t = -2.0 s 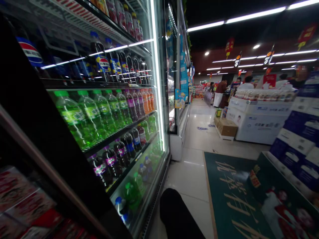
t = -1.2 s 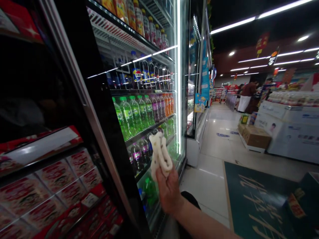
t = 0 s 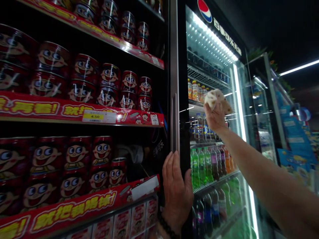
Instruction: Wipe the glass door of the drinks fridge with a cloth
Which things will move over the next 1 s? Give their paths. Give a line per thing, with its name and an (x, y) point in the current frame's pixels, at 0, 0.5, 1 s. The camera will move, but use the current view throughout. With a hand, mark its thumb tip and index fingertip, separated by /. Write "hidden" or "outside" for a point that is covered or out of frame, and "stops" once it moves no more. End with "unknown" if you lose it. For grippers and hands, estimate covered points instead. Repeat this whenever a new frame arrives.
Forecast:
white cleaning cloth: (183, 133) (174, 108) (175, 106)
left hand: (186, 171)/(177, 155) (184, 169)/(176, 160) (184, 171)/(176, 166)

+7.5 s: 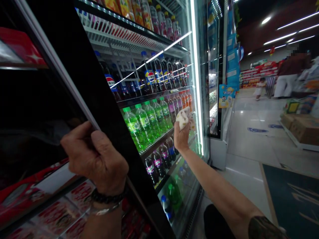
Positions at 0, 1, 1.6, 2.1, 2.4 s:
white cleaning cloth: (184, 118) (199, 131) (150, 174) (155, 171) (159, 168)
left hand: (100, 137)/(89, 123) (107, 136)/(89, 123) (109, 137)/(88, 123) (108, 137)/(89, 123) (111, 139)/(91, 122)
right hand: (176, 124)/(186, 113) (195, 124)/(193, 122) (153, 187)/(144, 181) unknown

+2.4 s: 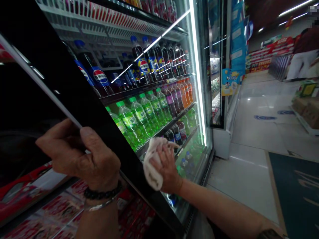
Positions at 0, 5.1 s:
white cleaning cloth: (157, 162) (167, 171)
right hand: (151, 177)/(152, 160) (161, 180)/(172, 169)

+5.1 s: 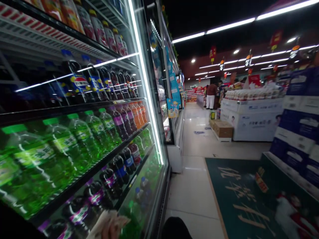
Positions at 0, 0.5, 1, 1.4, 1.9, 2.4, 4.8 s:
white cleaning cloth: (107, 224) outside outside outside outside outside outside

